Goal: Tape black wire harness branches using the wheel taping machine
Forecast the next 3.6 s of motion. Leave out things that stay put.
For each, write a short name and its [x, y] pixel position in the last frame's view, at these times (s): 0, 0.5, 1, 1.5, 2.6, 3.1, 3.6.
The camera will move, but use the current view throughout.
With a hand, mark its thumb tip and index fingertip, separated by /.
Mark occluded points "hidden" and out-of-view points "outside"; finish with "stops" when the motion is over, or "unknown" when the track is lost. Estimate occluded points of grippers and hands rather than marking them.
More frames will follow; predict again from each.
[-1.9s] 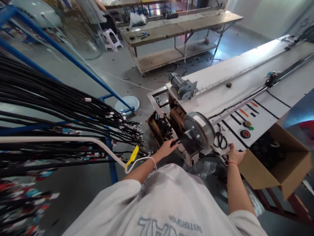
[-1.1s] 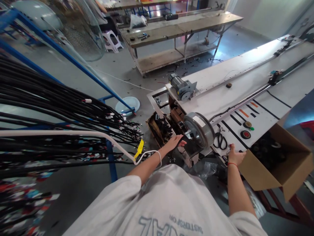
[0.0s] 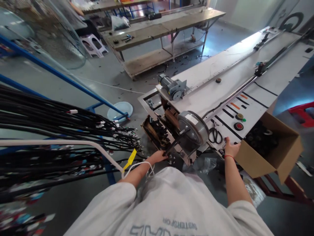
black wire harness: [172, 146] [172, 145] [177, 139] [169, 147] [179, 137] [175, 142] [177, 137]
left hand: [169, 156]/[166, 157] [166, 149]/[166, 152] [178, 141]/[178, 144] [166, 153]/[163, 155] [179, 140]/[179, 144] [171, 147]/[170, 151] [179, 138]/[179, 142]

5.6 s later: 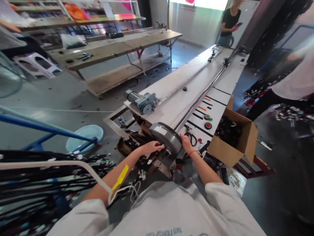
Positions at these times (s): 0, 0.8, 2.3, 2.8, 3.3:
black wire harness: [162, 144] [151, 141] [135, 168] [138, 158] [135, 174]
black-handled scissors: [191, 137] [160, 158] [190, 142] stops
left hand: [165, 146]/[161, 149] [151, 138]/[151, 136] [155, 143]/[158, 148] [139, 162]/[143, 164] [130, 179]/[133, 184]
right hand: [177, 133]/[176, 133] [154, 151]/[157, 167] unknown

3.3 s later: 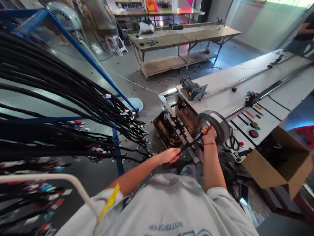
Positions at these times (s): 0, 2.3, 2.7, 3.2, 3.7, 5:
black wire harness: hidden hidden hidden outside [216, 146] [213, 119]
right hand: [210, 122]/[211, 130] [116, 217]/[113, 202] unknown

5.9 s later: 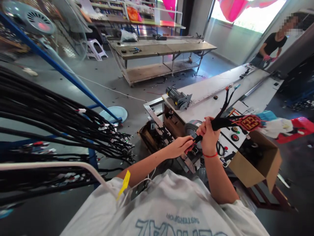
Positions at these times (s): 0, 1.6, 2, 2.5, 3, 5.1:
black wire harness: [197, 139] [178, 142] [190, 138] [189, 139] [188, 138] hidden
gray metal sliding clamp carriage: hidden [232, 107] [232, 107] [232, 107] [232, 107] [212, 122]
left hand: [194, 140]/[193, 148] [173, 145]/[170, 151] [194, 131]/[192, 136] [190, 134]/[187, 139] [186, 140]/[184, 143] unknown
right hand: [206, 118]/[205, 120] [191, 144]/[194, 140] [191, 148]/[191, 142] [188, 144]/[189, 142] [191, 143]/[190, 142] [216, 113]/[218, 117]

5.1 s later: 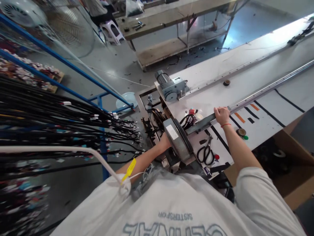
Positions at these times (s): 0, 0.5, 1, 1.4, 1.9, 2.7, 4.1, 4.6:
black wire harness: hidden hidden hidden [152, 154] [152, 153] [164, 147] [161, 149] [153, 154]
gray metal sliding clamp carriage: [206, 121] [217, 117] stops
right hand: [216, 108]/[217, 115] [222, 116]/[219, 112] [242, 142]/[244, 138] [242, 141]/[245, 138] [200, 153]/[203, 147] [219, 155]/[232, 165] stops

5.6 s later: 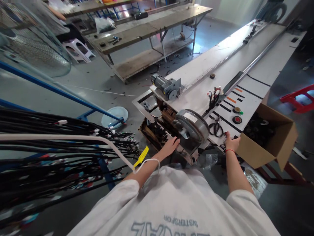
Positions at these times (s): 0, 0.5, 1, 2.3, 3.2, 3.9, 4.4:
black wire harness: [179, 138] [178, 137] [171, 148] [173, 146] [173, 143] [180, 132] [187, 133]
left hand: [181, 140]/[178, 144] [181, 140]/[178, 144] [166, 158]/[165, 159] [173, 152]/[169, 153] [170, 150]/[169, 155] [180, 131]/[181, 139] [189, 135]/[185, 137]
right hand: [227, 132]/[237, 136] [227, 131]/[236, 136] [226, 132]/[237, 136] [228, 131]/[237, 136] [227, 132]/[238, 137] [183, 100]/[187, 108] [211, 129]/[211, 129]

